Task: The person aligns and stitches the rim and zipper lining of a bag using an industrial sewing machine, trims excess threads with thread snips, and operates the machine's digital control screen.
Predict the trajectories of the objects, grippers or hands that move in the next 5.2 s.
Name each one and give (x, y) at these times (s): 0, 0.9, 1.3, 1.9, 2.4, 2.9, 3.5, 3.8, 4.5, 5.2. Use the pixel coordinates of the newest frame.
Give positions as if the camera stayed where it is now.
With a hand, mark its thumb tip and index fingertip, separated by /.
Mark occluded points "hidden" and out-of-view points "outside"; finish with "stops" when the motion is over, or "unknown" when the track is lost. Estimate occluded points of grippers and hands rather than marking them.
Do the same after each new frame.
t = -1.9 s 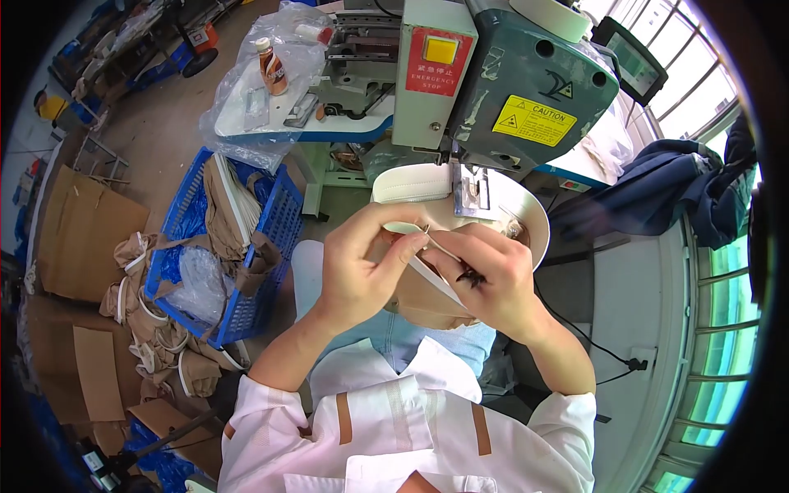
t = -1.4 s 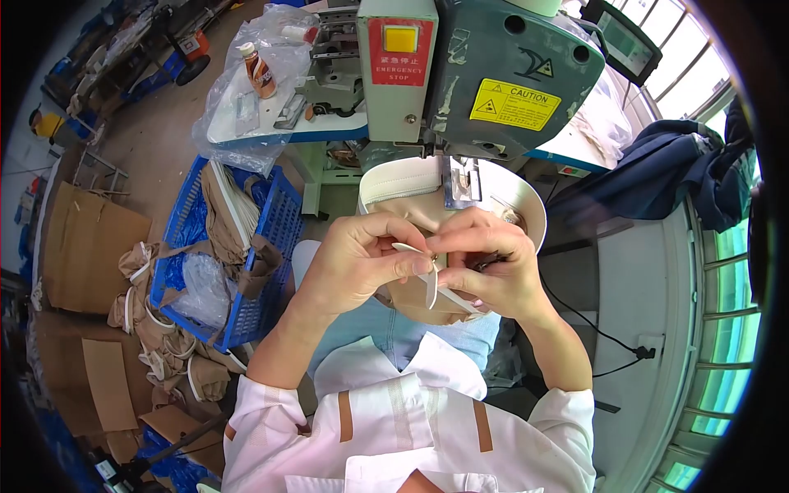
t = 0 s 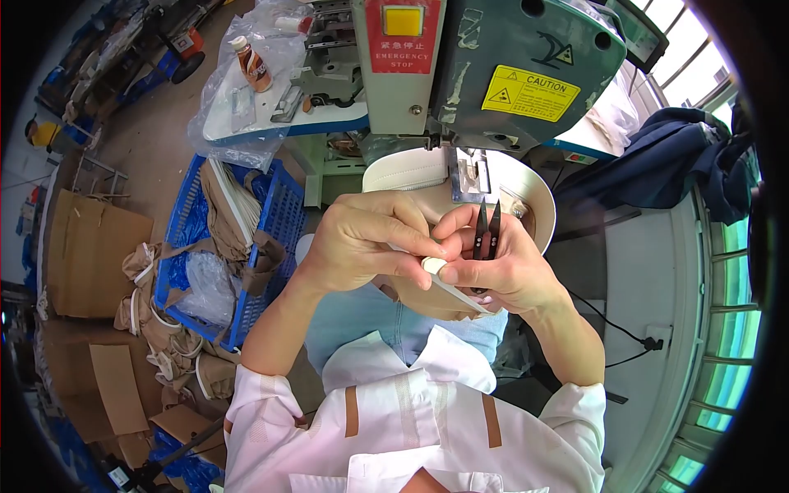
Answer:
black thread snips: (486, 237) (504, 256) (517, 259) (520, 268) (531, 287) (535, 273) hidden hidden hidden hidden
small white tab with metal ring: (434, 264) (443, 252) (454, 243) (457, 256) (474, 275) (478, 271) hidden hidden (484, 177) (485, 179)
left hand: (425, 290)/(436, 251) (434, 263)/(430, 247) (440, 269)/(431, 248) (447, 264)/(444, 251) (463, 288)/(459, 274) (463, 280)/(465, 266) (463, 231)/(464, 182) (463, 229)/(468, 183) (463, 230)/(474, 187) (462, 231)/(475, 188)
right hand: (442, 280)/(440, 236) (450, 264)/(458, 229) (464, 264)/(465, 245) (473, 267)/(470, 252) (486, 278)/(491, 271) (486, 274)/(492, 261) (510, 108)/(512, 89) (500, 144)/(497, 115) (490, 148)/(485, 129) (502, 162)/(489, 152)

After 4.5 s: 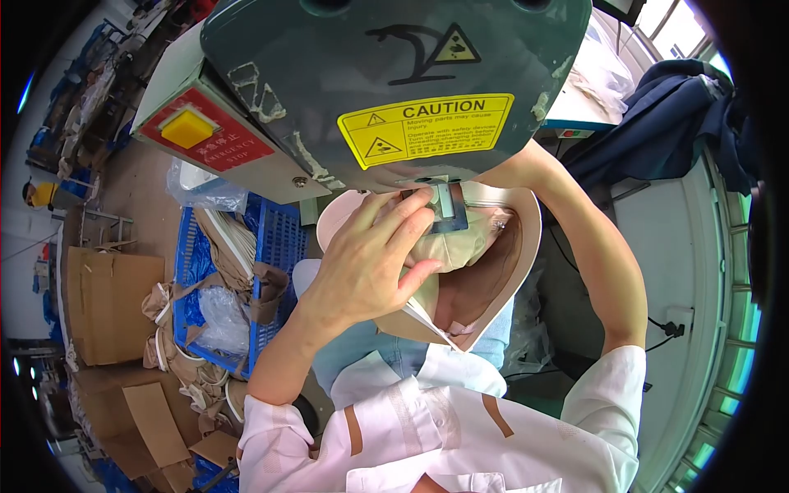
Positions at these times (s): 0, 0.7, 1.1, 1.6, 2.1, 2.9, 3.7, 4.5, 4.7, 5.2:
beige bag with white rim: (444, 264) (444, 264) (444, 265) (441, 264) (432, 259) (424, 253) (409, 306) (329, 319) (323, 326) (349, 337)
black thread snips: hidden hidden hidden hidden hidden (668, 155) (641, 145) (384, 259) (381, 254) (431, 326)
small white tab with metal ring: (443, 202) (445, 203) (444, 202) (438, 204) (440, 194) (427, 190) (431, 251) (352, 290) (342, 290) (353, 397)
left hand: (427, 265)/(430, 218) (426, 266)/(431, 218) (425, 265)/(431, 218) (420, 265)/(428, 219) (414, 263)/(426, 232) (382, 183)/(375, 163) (391, 252)/(389, 246) (321, 297)/(327, 285) (307, 300)/(314, 287) (363, 429)/(363, 396)
right hand: (446, 165)/(435, 142) (469, 173)/(451, 164) (469, 174)/(451, 167) (467, 170)/(444, 162) (463, 155)/(444, 146) (676, 91)/(611, 32) (672, 76)/(589, 19) (411, 270)/(407, 247) (407, 265)/(405, 245) (407, 337)/(411, 305)

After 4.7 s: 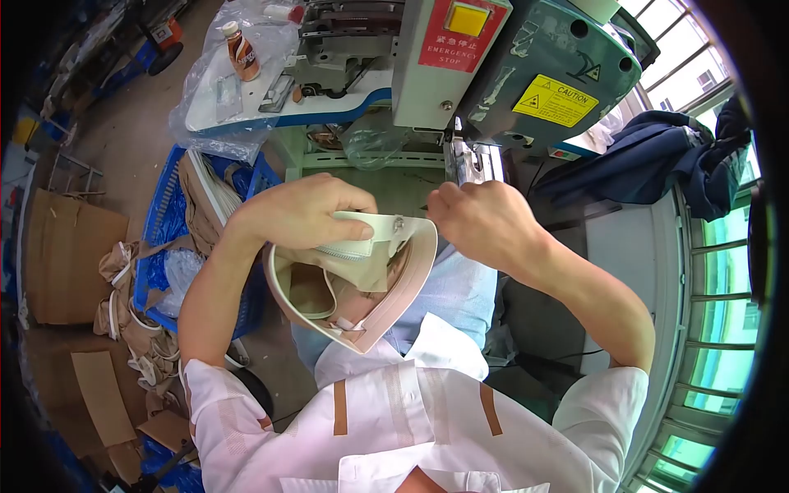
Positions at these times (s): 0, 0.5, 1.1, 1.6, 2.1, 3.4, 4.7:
beige bag with white rim: (351, 276) (364, 299) (396, 315) (424, 318) (469, 252) (477, 239) (466, 231)
black thread snips: (427, 208) (441, 292) (456, 315) (511, 294) (544, 207) (524, 179) hidden
small white tab with metal ring: (397, 232) (367, 359) (354, 340) (416, 369) (478, 310) (520, 296) (515, 275)
left hand: (363, 236)/(362, 229) (382, 391)/(382, 356) (380, 273)/(399, 237) (421, 271)/(423, 259) (437, 210)/(425, 192) (447, 168)/(431, 176) (314, 78)/(344, 79)
right hand: (449, 221)/(451, 203) (420, 301)/(422, 272) (441, 311)/(437, 294) (489, 293)/(486, 288) (520, 210)/(523, 191) (512, 191)/(511, 189) (511, 164)/(511, 167)

